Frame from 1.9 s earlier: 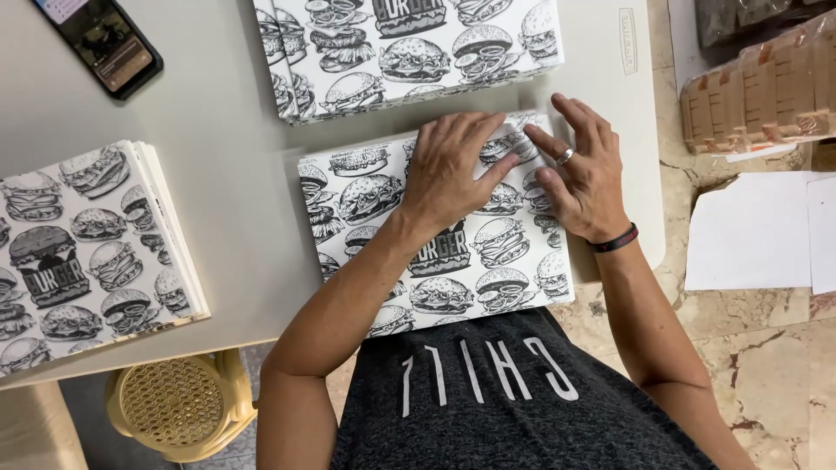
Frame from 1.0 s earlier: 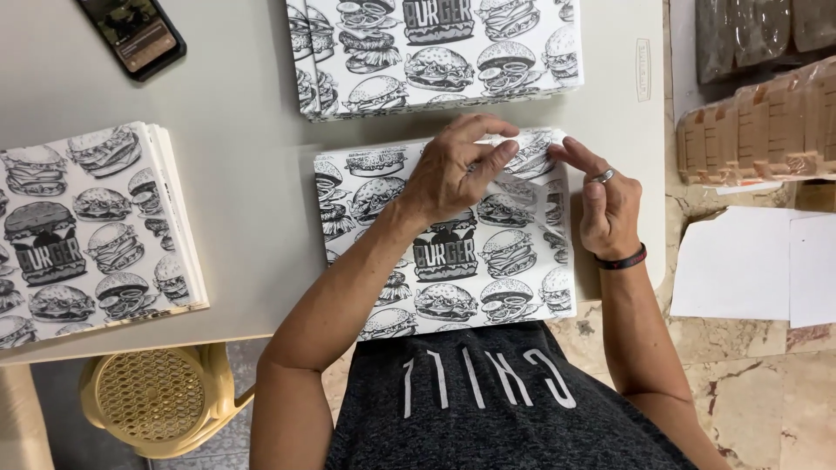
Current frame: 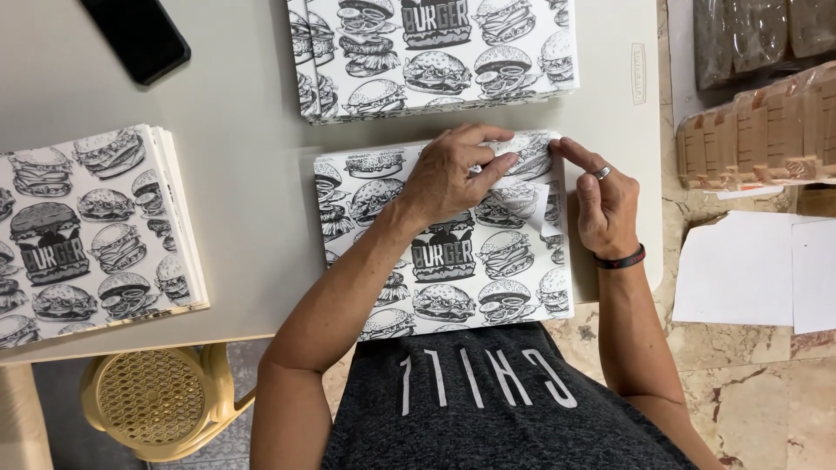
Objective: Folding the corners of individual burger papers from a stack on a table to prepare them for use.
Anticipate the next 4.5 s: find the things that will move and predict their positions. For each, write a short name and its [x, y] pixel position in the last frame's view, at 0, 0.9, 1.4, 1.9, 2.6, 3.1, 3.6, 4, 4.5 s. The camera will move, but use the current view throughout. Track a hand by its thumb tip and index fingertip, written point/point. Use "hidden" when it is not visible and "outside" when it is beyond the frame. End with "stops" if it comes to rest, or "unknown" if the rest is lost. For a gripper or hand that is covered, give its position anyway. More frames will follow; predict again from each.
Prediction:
right hand: [589, 177]/[563, 137] [587, 179]/[558, 140] [587, 179]/[561, 136] [578, 182]/[550, 142] [591, 183]/[565, 138] [595, 200]/[577, 147] [616, 187]/[594, 139] [597, 189]/[568, 138] [577, 196]/[557, 145]

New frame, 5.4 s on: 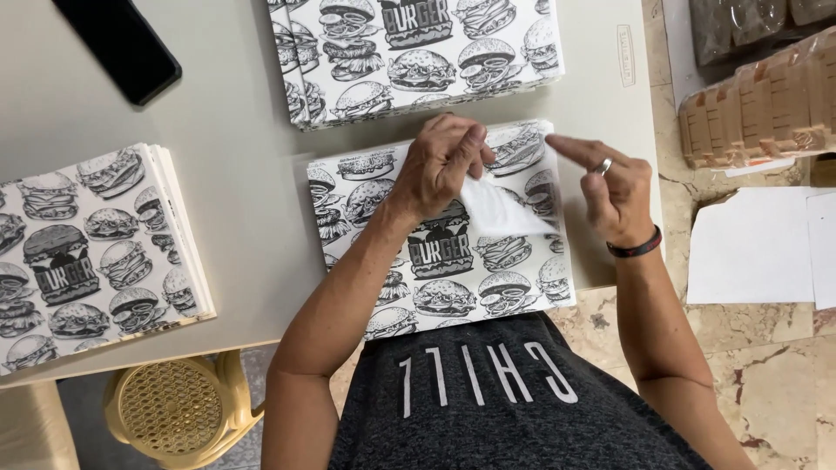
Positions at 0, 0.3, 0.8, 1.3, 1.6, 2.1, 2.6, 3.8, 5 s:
left hand: [482, 132]/[479, 176] [487, 135]/[486, 168] [485, 134]/[486, 149] [492, 134]/[498, 153] [488, 133]/[476, 175] [495, 134]/[475, 180] [498, 134]/[478, 175] [500, 167]/[505, 158] [484, 144]/[470, 185]
right hand: [594, 180]/[548, 144] [570, 177]/[543, 129] [604, 173]/[567, 116] [570, 168]/[545, 122] [586, 178]/[555, 124] [581, 164]/[551, 119] [559, 175]/[534, 131] [524, 164]/[544, 178] [565, 158]/[531, 140]

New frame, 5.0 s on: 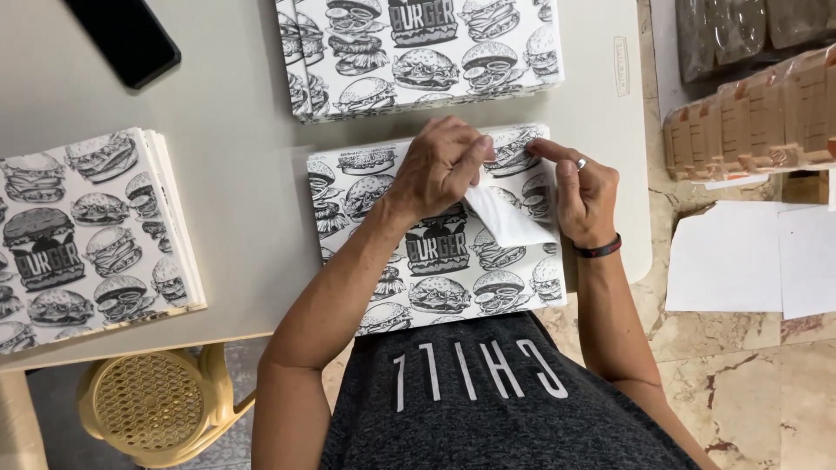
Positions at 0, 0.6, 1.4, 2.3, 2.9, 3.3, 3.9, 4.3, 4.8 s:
left hand: [488, 143]/[471, 183] [491, 163]/[495, 161] [491, 158]/[503, 130] [502, 151]/[475, 173] [490, 138]/[478, 177] [496, 144]/[479, 173] [499, 148]/[474, 175] [496, 153]/[492, 128] [503, 152]/[474, 173]
right hand: [568, 160]/[534, 141] [572, 163]/[529, 143] [567, 167]/[527, 137] [546, 162]/[520, 141] [583, 154]/[547, 130] [568, 164]/[533, 140] [578, 151]/[542, 129] [597, 155]/[556, 120] [577, 153]/[547, 130]

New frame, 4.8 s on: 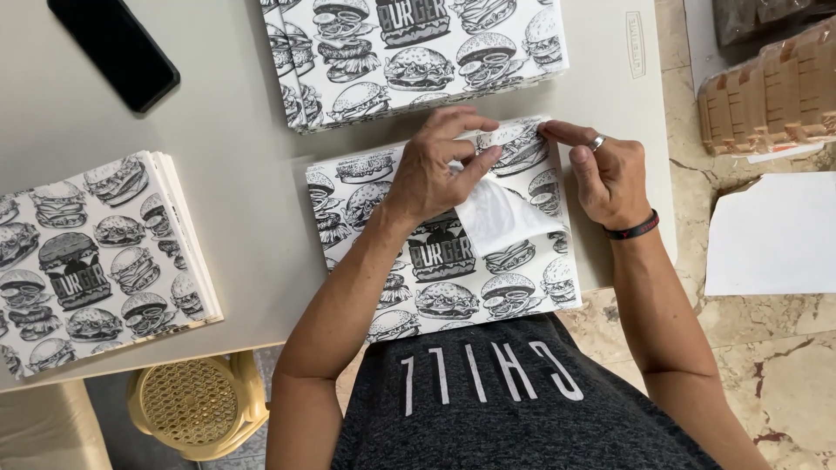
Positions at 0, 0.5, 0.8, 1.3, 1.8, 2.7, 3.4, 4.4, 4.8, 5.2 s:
left hand: [502, 151]/[474, 173] [501, 160]/[496, 145] [495, 165]/[488, 146] [497, 154]/[472, 173] [498, 157]/[472, 174] [501, 151]/[474, 177] [497, 157]/[483, 161] [477, 158]/[476, 175] [485, 158]/[461, 183] [478, 161]/[474, 161]
right hand: [581, 148]/[549, 123] [549, 165]/[545, 127] [589, 149]/[565, 107] [569, 170]/[540, 122] [568, 174]/[545, 124] [575, 162]/[555, 114] [587, 142]/[577, 102] [568, 157]/[543, 123] [561, 156]/[532, 121] [567, 166]/[548, 116]

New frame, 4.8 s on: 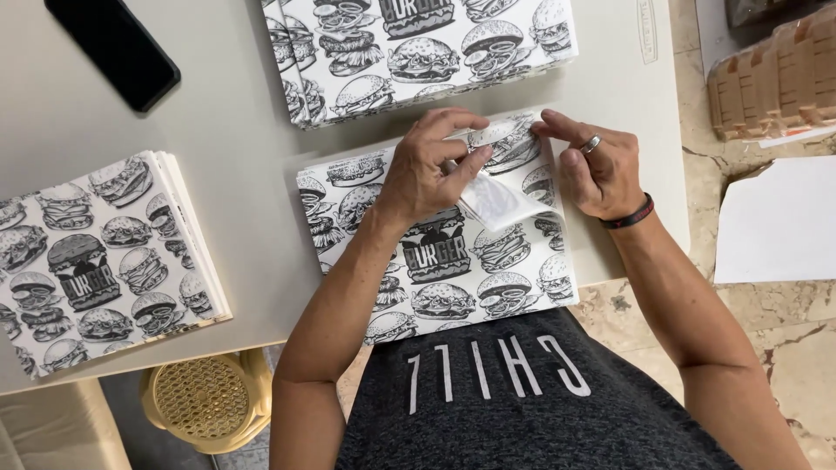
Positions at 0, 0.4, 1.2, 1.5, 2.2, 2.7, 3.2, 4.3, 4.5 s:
left hand: [490, 152]/[466, 177] [483, 154]/[478, 154] [486, 153]/[464, 170] [482, 156]/[481, 125] [488, 154]/[468, 163] [488, 147]/[461, 171] [483, 154]/[479, 129] [489, 156]/[474, 143] [480, 145]/[466, 168]
right hand: [568, 148]/[538, 112] [575, 158]/[554, 106] [565, 161]/[541, 112] [593, 151]/[563, 103] [564, 168]/[540, 116] [571, 157]/[547, 111] [592, 153]/[565, 101] [590, 153]/[564, 102] [581, 159]/[554, 107]

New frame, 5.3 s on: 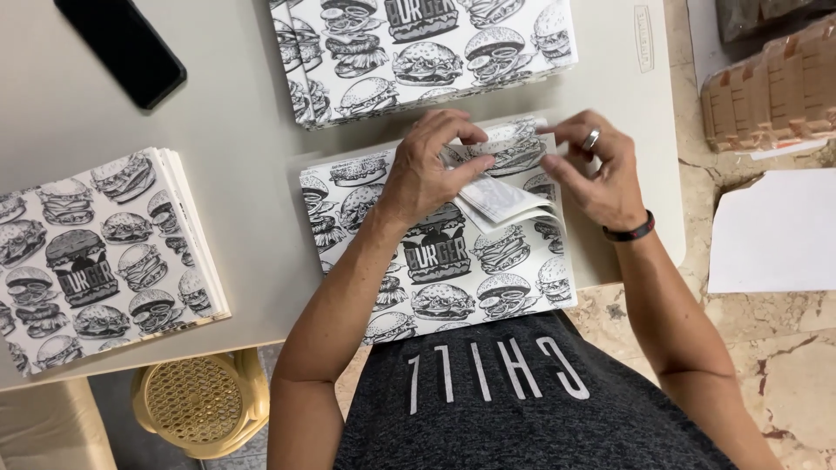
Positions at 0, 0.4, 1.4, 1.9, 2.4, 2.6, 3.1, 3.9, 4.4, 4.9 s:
left hand: [487, 160]/[480, 143] [490, 164]/[492, 137] [464, 166]/[469, 178] [479, 154]/[491, 141] [493, 168]/[503, 159] [496, 173]/[501, 143] [460, 136]/[463, 178] [482, 156]/[477, 154] [486, 162]/[479, 161] [483, 159]/[493, 151]
right hand: [541, 159]/[540, 133] [533, 163]/[538, 167] [533, 154]/[537, 160] [526, 164]/[539, 173] [525, 166]/[538, 177] [526, 165]/[529, 175] [585, 153]/[550, 120] [584, 161]/[553, 113] [587, 149]/[560, 111] [549, 162]/[532, 167]

